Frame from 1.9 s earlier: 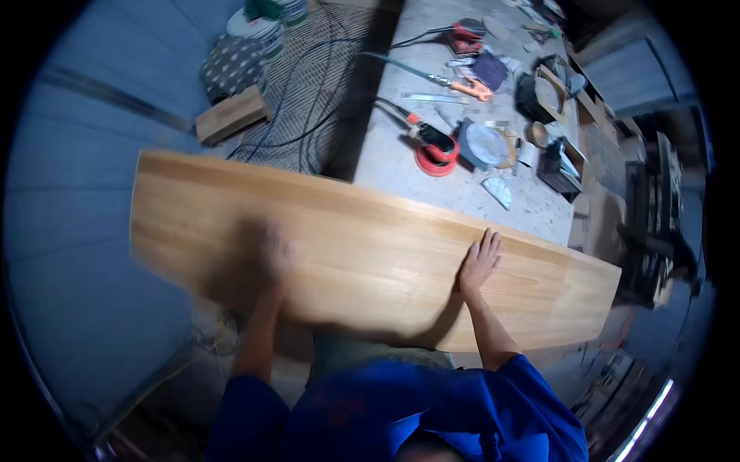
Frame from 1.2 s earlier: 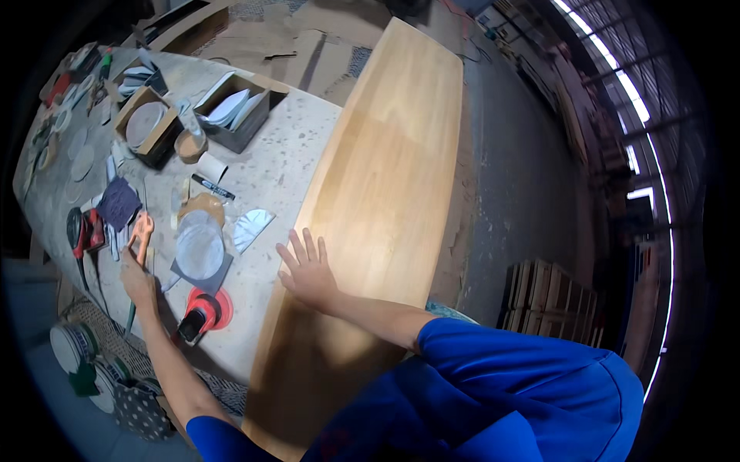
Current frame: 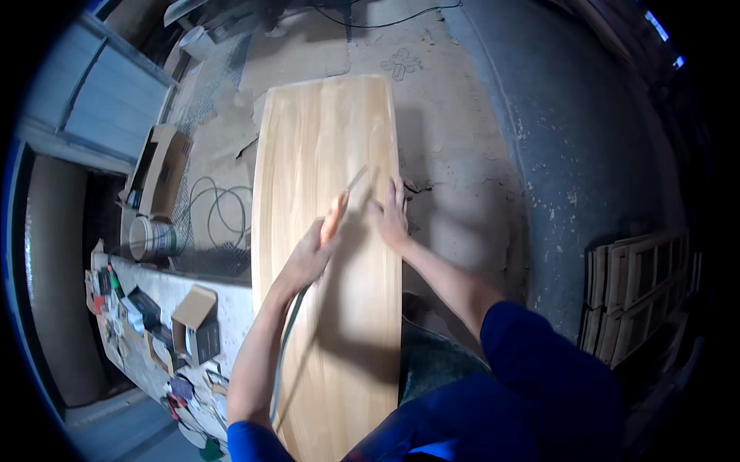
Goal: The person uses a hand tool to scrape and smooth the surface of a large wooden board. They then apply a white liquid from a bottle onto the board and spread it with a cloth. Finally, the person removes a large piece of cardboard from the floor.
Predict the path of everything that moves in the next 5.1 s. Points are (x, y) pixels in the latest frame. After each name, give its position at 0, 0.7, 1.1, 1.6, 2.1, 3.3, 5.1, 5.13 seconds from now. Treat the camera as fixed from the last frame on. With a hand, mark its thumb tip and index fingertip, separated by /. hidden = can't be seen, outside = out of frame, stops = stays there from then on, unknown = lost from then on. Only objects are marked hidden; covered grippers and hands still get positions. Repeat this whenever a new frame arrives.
orange air blow gun with hose: (333, 217) (295, 445) outside outside outside outside outside outside
left hand: (341, 237)/(333, 226) (294, 352)/(290, 353) outside outside outside outside outside outside
right hand: (374, 203)/(391, 179) (345, 318)/(347, 283) (353, 461)/(332, 439) (356, 447)/(339, 429) unknown

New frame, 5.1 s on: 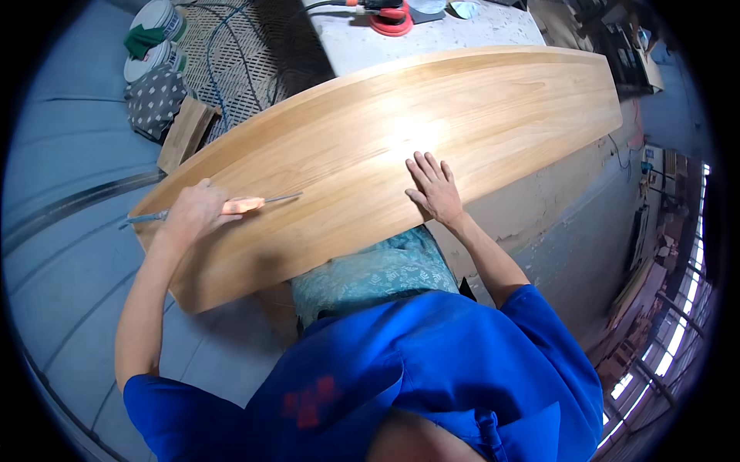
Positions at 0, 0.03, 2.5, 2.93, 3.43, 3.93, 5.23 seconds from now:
orange air blow gun with hose: (239, 206) (247, 200) outside outside stops
left hand: (234, 217)/(220, 204) (235, 209)/(222, 198) outside outside outside outside outside
right hand: (409, 190)/(410, 161) (415, 186)/(417, 157) outside outside outside outside outside

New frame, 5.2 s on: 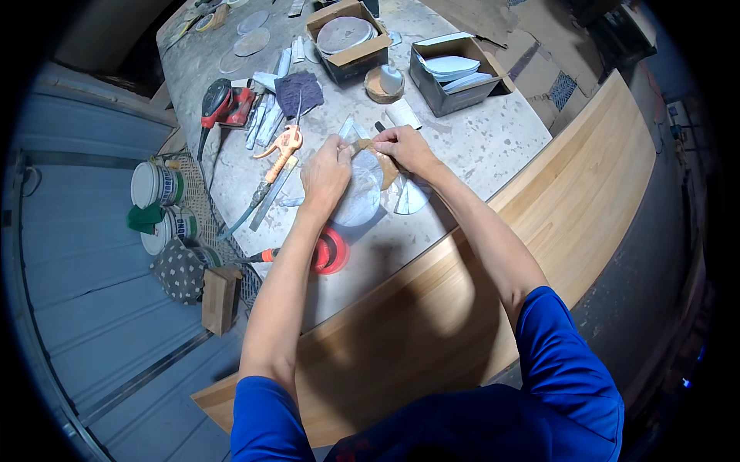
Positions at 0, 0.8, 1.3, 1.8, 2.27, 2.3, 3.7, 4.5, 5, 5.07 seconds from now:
small flat scraper blade: (360, 146) (321, 196) (383, 377) (459, 448) outside outside (339, 402) (336, 407) (345, 403) (347, 401)
left hand: (346, 150)/(342, 149) (319, 203)/(322, 207) (397, 397)/(399, 364) (455, 453)/(461, 447) outside outside (337, 409)/(341, 401) (339, 414)/(336, 403) (345, 412)/(342, 401) (349, 410)/(346, 399)
right hand: (376, 148)/(376, 146) (362, 154)/(361, 144) (475, 413)/(482, 402) unknown

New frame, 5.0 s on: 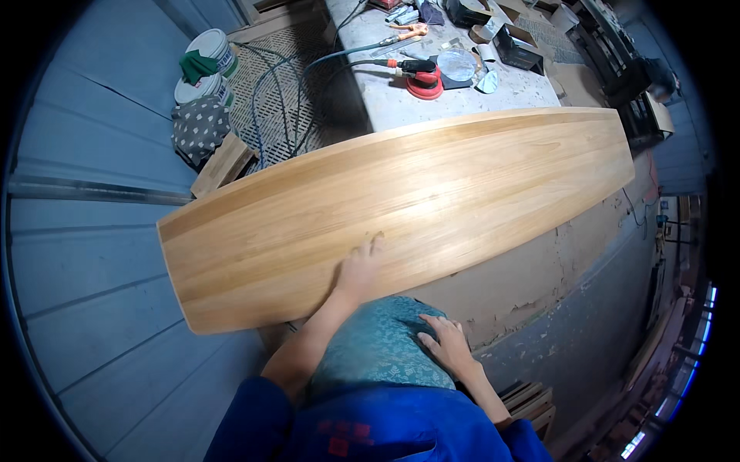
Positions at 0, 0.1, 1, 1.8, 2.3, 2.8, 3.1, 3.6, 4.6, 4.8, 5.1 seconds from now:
small flat scraper blade: (375, 241) (377, 240) (336, 255) (319, 294) (257, 311) (231, 279) (234, 276) (237, 273) (203, 310) (244, 294) (274, 263)
left hand: (367, 257)/(373, 236) (374, 254)/(380, 234) (337, 267)/(337, 247) (318, 307)/(319, 291) (263, 320)/(259, 309) (234, 292)/(232, 275) (235, 290)/(231, 271) (240, 286)/(233, 270) (210, 316)/(205, 307) (239, 297)/(245, 289) (268, 270)/(277, 263)
right hand: (422, 336)/(424, 317) (421, 336)/(423, 317) (418, 330)/(416, 311) (365, 255)/(362, 233) (360, 239)/(362, 237) (312, 285)/(315, 282) (312, 276)/(314, 273) (314, 271)/(315, 271) (270, 289)/(270, 283) (261, 285)/(261, 278) (280, 255)/(281, 249)

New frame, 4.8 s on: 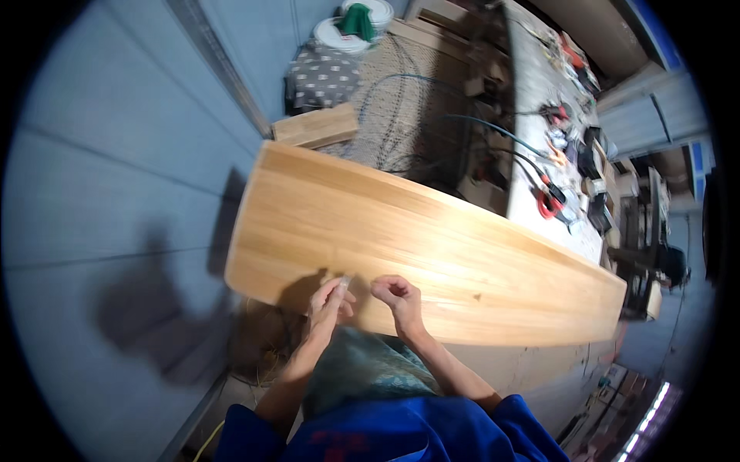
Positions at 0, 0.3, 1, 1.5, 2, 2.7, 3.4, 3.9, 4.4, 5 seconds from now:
orange air blow gun with hose: (557, 156) (557, 156) (557, 156) (560, 162) (509, 119) (210, 269) (213, 251) (284, 282) (282, 294) (340, 294)
small flat scraper blade: (343, 285) (409, 279) (520, 261) (522, 261) (536, 262) (378, 254) (337, 268) (301, 270) (260, 258) (261, 257)
left hand: (339, 286)/(344, 279) (402, 283)/(404, 279) (529, 232)/(527, 227) (540, 159)/(552, 151) (480, 115)/(499, 115) (214, 282)/(205, 274) (225, 271)/(213, 245) (276, 307)/(282, 284) (255, 267)/(261, 268) (256, 272)/(264, 251)
right hand: (377, 289)/(378, 282) (421, 277)/(422, 272) (517, 264)/(510, 263) (521, 260)/(518, 263) (530, 266)/(525, 263) (369, 265)/(362, 266) (328, 279)/(320, 280) (290, 289)/(285, 291) (281, 299)/(282, 293) (345, 297)/(348, 290)

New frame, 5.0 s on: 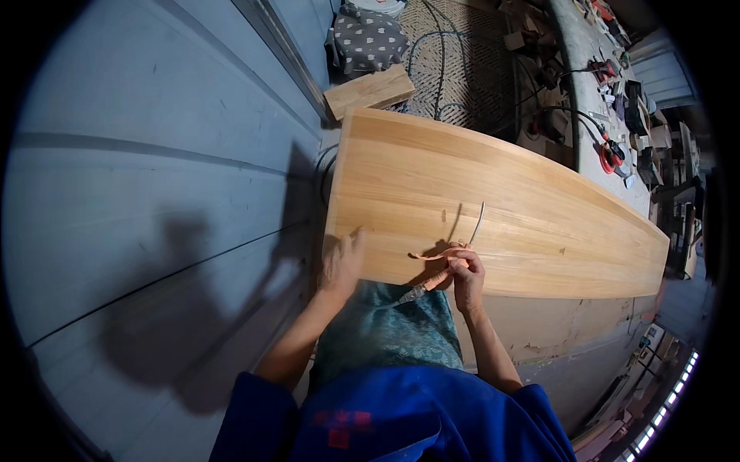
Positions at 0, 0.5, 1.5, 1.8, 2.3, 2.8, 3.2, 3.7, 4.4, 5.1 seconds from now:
orange air blow gun with hose: (452, 261) (457, 259) (456, 261) (456, 260) (472, 269) (493, 302) (450, 287) (471, 285) (446, 131) (602, 335)
small flat scraper blade: (361, 234) (371, 234) (335, 207) (335, 201) (326, 214) (403, 229) (398, 225) (407, 231) (204, 116) (612, 251)
left hand: (357, 252)/(364, 228) (361, 254)/(367, 229) (332, 227)/(334, 202) (333, 224)/(334, 200) (322, 231)/(327, 210) (394, 241)/(402, 226) (389, 238)/(401, 224) (397, 243)/(408, 226) (220, 123)/(210, 96) (607, 256)/(614, 249)
right hand: (454, 263)/(456, 255) (463, 260)/(464, 253) (463, 256)/(465, 242) (464, 257)/(465, 242) (483, 266)/(490, 248) (493, 289)/(482, 291) (442, 290)/(443, 299) (461, 280)/(456, 281) (468, 127)/(461, 113) (614, 331)/(605, 328)

